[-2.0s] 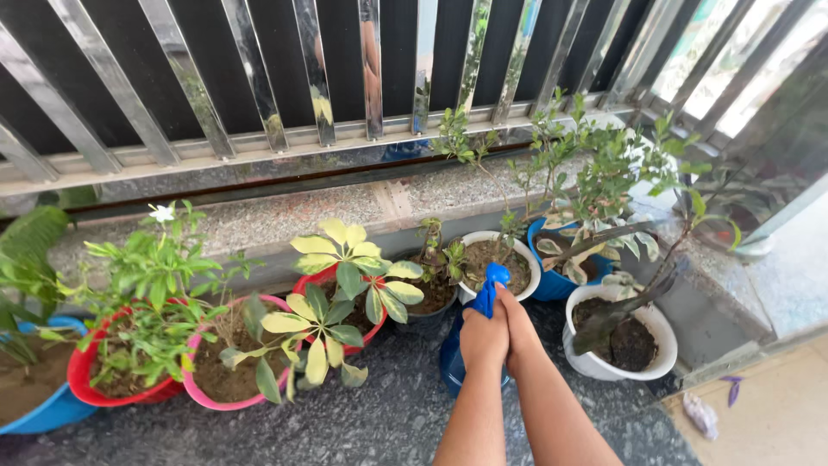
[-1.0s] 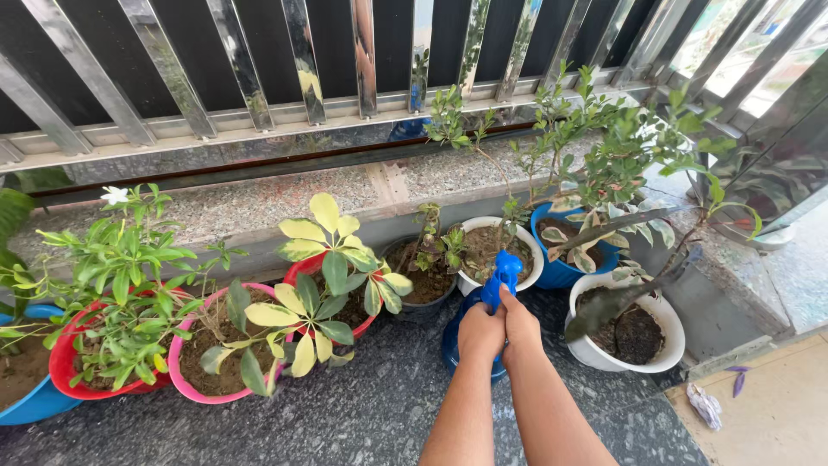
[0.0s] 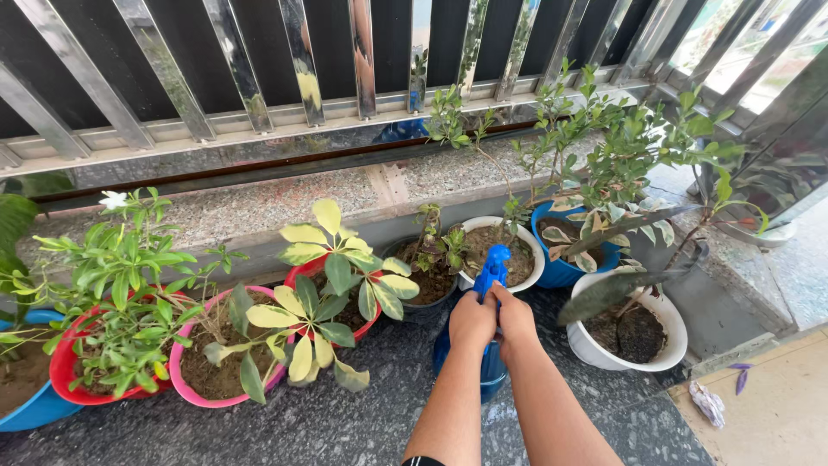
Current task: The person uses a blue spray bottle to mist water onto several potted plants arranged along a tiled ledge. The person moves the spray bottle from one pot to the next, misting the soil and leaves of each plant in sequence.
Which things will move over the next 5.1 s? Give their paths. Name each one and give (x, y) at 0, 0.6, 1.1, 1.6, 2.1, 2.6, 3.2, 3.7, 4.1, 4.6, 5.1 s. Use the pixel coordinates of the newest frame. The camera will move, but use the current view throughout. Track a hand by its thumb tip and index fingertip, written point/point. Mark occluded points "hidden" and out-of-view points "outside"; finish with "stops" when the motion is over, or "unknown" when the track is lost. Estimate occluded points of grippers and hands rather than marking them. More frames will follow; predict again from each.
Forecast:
blue pump spray bottle: (475, 330) (481, 325) (479, 357) (483, 358) (477, 352) (480, 351) stops
left hand: (493, 288)/(486, 301) (504, 293)/(488, 317) (485, 297)/(487, 278) (514, 245)/(517, 231) (486, 298)/(487, 274) (500, 230)/(498, 199) (490, 288)/(492, 261) (522, 261)/(512, 232) (502, 296)/(505, 270) (542, 264)/(532, 237) (508, 302)/(505, 289)
right hand: (495, 283)/(486, 296) (509, 275)/(494, 292) (461, 339)/(473, 320) (464, 323)/(479, 316) (473, 319)/(475, 323) (465, 316)/(476, 323) (472, 321)/(482, 323) (477, 321)/(488, 325) (484, 322)/(495, 321) (475, 319)/(487, 327) (478, 319)/(490, 331)

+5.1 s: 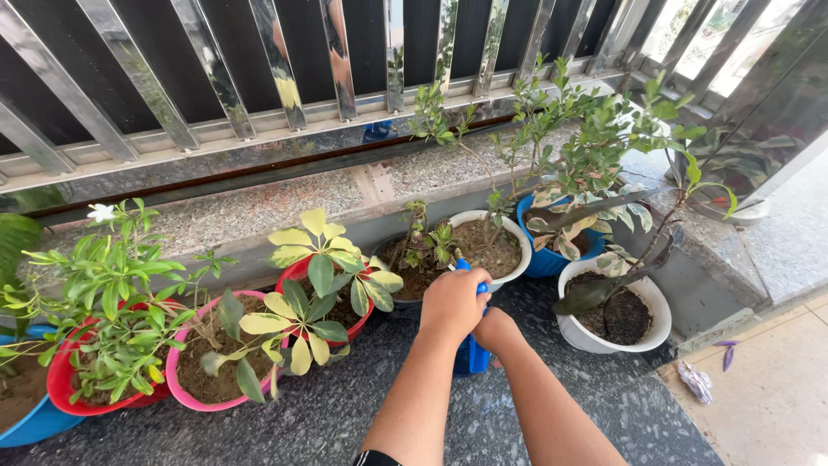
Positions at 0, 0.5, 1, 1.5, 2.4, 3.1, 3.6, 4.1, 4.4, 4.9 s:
blue pump spray bottle: (471, 344) (469, 344) (468, 340) (476, 344) (565, 383) (551, 359) (547, 358) stops
left hand: (490, 294)/(487, 281) (493, 265)/(491, 259) (477, 282)/(460, 269) (495, 288)/(473, 315) (583, 330)/(568, 337) (604, 313)/(576, 335) (599, 319)/(577, 332) (606, 316)/(578, 335) (592, 322)/(574, 326) (590, 315)/(568, 325)
right hand: (465, 313)/(478, 325) (456, 313)/(469, 322) (460, 304)/(458, 321) (504, 269)/(482, 292) (588, 305)/(579, 307) (607, 298)/(599, 308) (600, 309)/(598, 314) (601, 297)/(602, 312) (592, 305)/(588, 309) (592, 298)/(586, 308)

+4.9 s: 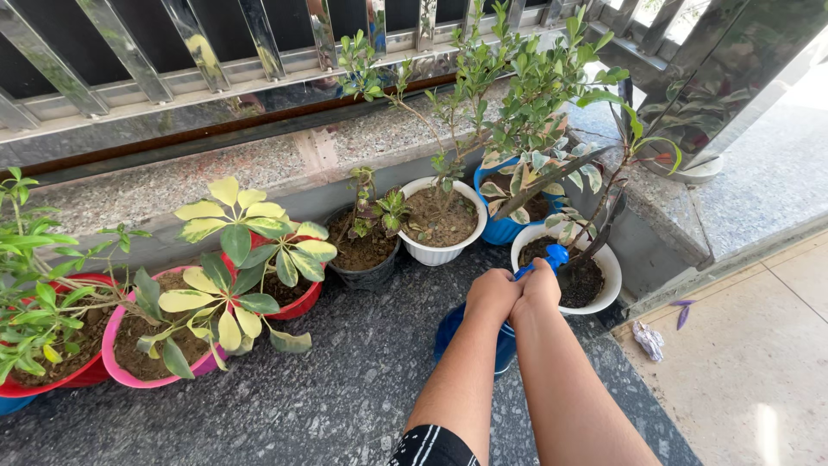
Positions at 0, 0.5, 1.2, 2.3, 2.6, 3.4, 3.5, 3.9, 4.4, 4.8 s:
blue pump spray bottle: (492, 317) (490, 314) (487, 315) (487, 309) (485, 308) (486, 303) (487, 302) (484, 301) (487, 307) (482, 309)

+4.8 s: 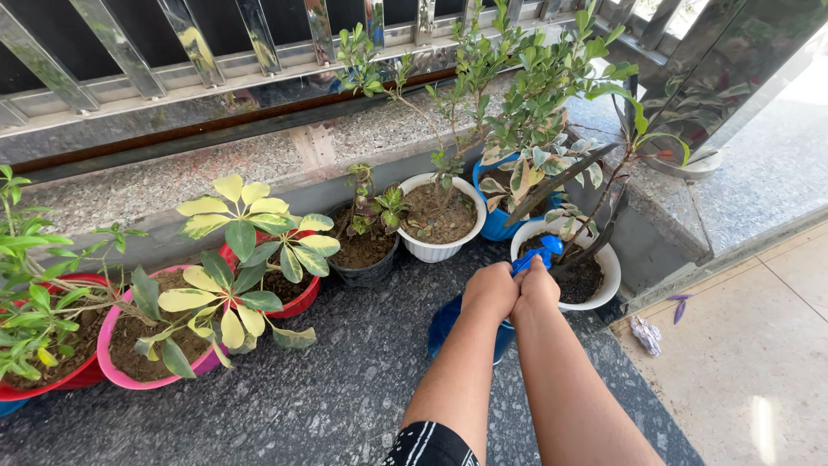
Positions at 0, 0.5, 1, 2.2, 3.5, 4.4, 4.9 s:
blue pump spray bottle: (484, 306) (488, 306) (468, 297) (490, 308) (489, 301) (483, 296) (471, 275)
left hand: (529, 272)/(512, 283) (528, 260)/(507, 280) (528, 274)/(515, 272) (540, 271)/(517, 277) (537, 273)/(521, 280) (529, 272)/(511, 282) (505, 234)/(476, 242)
right hand: (539, 256)/(530, 268) (531, 234)/(517, 249) (518, 247)/(517, 254) (550, 253)/(540, 267) (550, 250)/(536, 261) (533, 257)/(516, 266) (513, 230)/(491, 256)

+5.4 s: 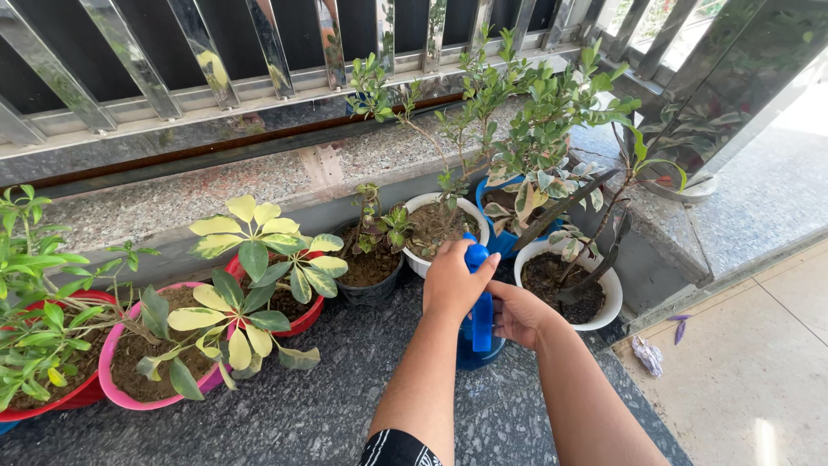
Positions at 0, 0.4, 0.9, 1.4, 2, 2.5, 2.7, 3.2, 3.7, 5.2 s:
left hand: (495, 257)/(471, 244) (494, 252)/(483, 226) (506, 212)/(497, 202) (492, 248)/(489, 235) (493, 269)/(490, 252) (508, 195)/(503, 170) (501, 212)/(500, 186) (492, 268)/(461, 273) (532, 298)/(516, 307) (545, 292)/(518, 313)
right hand: (482, 279)/(470, 293) (479, 285)/(464, 300) (471, 292)/(463, 303) (472, 295)/(472, 302) (475, 289)/(474, 303) (473, 286)/(479, 299) (479, 285)/(482, 297) (497, 250)/(474, 288) (533, 271)/(527, 283) (549, 279)/(541, 292)

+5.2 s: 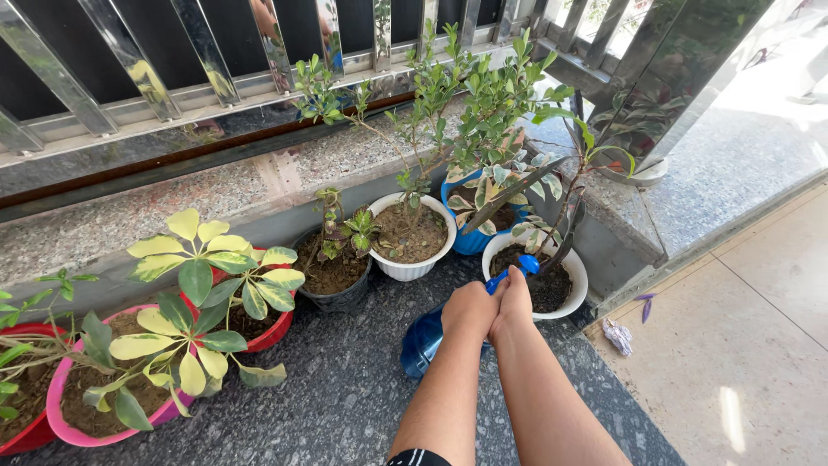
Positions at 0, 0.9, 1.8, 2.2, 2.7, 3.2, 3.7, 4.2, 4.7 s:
blue pump spray bottle: (455, 321) (452, 312) (448, 310) (449, 310) (450, 308) (449, 304) stops
right hand: (513, 268)/(504, 281) (500, 265)/(503, 283) (496, 268)/(495, 278) (505, 261)/(502, 277) (504, 267)/(500, 276) (500, 270)/(497, 279) (504, 258)/(489, 275) (507, 260)/(495, 275) (500, 265)/(497, 277)

